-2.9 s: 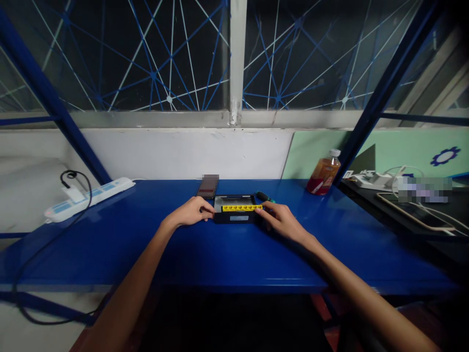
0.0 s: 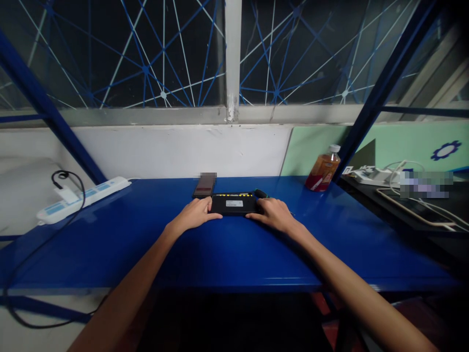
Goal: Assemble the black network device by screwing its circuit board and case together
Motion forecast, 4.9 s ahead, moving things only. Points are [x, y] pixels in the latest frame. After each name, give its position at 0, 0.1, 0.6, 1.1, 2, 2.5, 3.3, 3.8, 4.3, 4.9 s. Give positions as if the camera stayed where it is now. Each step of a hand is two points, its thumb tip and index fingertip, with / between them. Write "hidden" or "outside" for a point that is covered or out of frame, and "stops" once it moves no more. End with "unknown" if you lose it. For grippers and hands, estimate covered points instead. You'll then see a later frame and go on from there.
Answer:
black base plate with green circuit board and yellow ports: [234, 204] [234, 205] [231, 207] [231, 206] [230, 207] [230, 212] stops
left hand: [222, 217]/[209, 212] [222, 217]/[209, 212] [222, 218]/[209, 213] [226, 221]/[224, 198] [215, 219]/[218, 200] [215, 226]/[217, 205] stops
right hand: [248, 215]/[260, 212] [248, 215]/[260, 212] [247, 214]/[258, 213] [254, 207]/[262, 204] [242, 220]/[242, 200] [243, 229]/[245, 206] stops

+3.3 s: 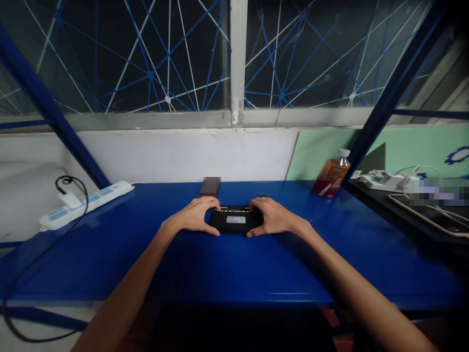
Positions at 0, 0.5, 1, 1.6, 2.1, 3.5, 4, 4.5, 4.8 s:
right hand: [249, 237]/[251, 214] [249, 234]/[251, 212] [249, 233]/[250, 210] [249, 234]/[250, 211] [249, 233]/[249, 211] [257, 235]/[257, 211] [256, 234]/[257, 211] [258, 237]/[258, 212] [258, 238]/[258, 213]

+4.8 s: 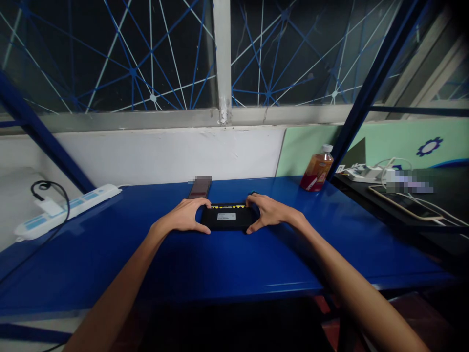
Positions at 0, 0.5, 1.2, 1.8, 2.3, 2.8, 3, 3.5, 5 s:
right hand: [248, 234]/[248, 210] [249, 232]/[248, 211] [250, 235]/[249, 210] [248, 231]/[248, 210] [250, 231]/[248, 209] [236, 234]/[237, 205] [229, 235]/[232, 208] [232, 238]/[236, 212] [234, 236]/[236, 208]

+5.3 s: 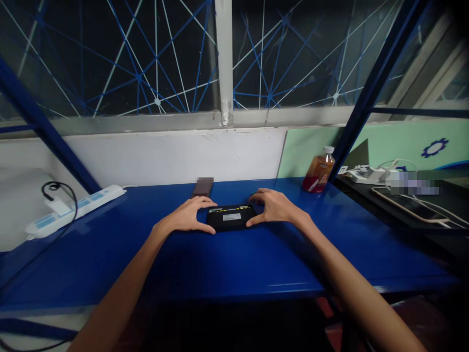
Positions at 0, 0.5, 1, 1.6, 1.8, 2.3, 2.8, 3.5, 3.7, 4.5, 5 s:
left hand: [213, 232]/[218, 206] [232, 233]/[229, 211] [221, 237]/[222, 211] [210, 234]/[217, 209] [208, 235]/[216, 208] [207, 233]/[216, 208] [212, 234]/[217, 210] [211, 230]/[214, 209] [211, 232]/[215, 208] [210, 235]/[216, 209] [213, 221]/[217, 209]
right hand: [248, 225]/[248, 202] [251, 221]/[253, 210] [253, 232]/[252, 210] [252, 232]/[252, 209] [252, 232]/[251, 208] [250, 230]/[250, 209] [246, 230]/[246, 207] [243, 230]/[245, 208] [244, 230]/[245, 208] [248, 228]/[250, 211] [245, 208]/[247, 211]

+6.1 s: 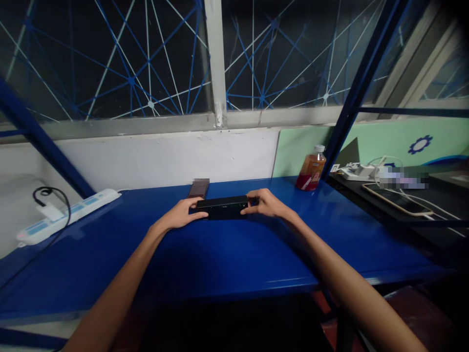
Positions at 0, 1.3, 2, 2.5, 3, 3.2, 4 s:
black base plate with green circuit board and yellow ports: [223, 204] [221, 220] stops
left hand: [207, 213]/[210, 205] [207, 233]/[213, 215] [203, 237]/[203, 216] [203, 234]/[203, 215] stops
right hand: [241, 212]/[253, 209] [244, 229]/[240, 219] [242, 232]/[241, 209] stops

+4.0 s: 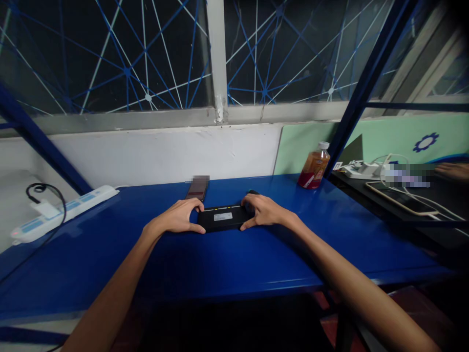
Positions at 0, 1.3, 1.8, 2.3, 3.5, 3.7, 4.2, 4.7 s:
green and black screwdriver: [253, 192] [253, 192] [253, 192] [253, 192] [268, 182] [266, 179] [262, 181] [267, 177]
left hand: [204, 231]/[203, 213] [205, 227]/[210, 202] [209, 230]/[217, 204] [215, 232]/[217, 208] [233, 232]/[233, 210] [233, 232]/[233, 209] [234, 232]/[234, 210] [238, 228]/[232, 208]
right hand: [242, 231]/[243, 208] [240, 226]/[239, 200] [241, 226]/[238, 201] [234, 233]/[238, 207] [262, 176]/[267, 184] [263, 174]/[265, 180] [257, 179]/[259, 181] [261, 175]/[263, 179]

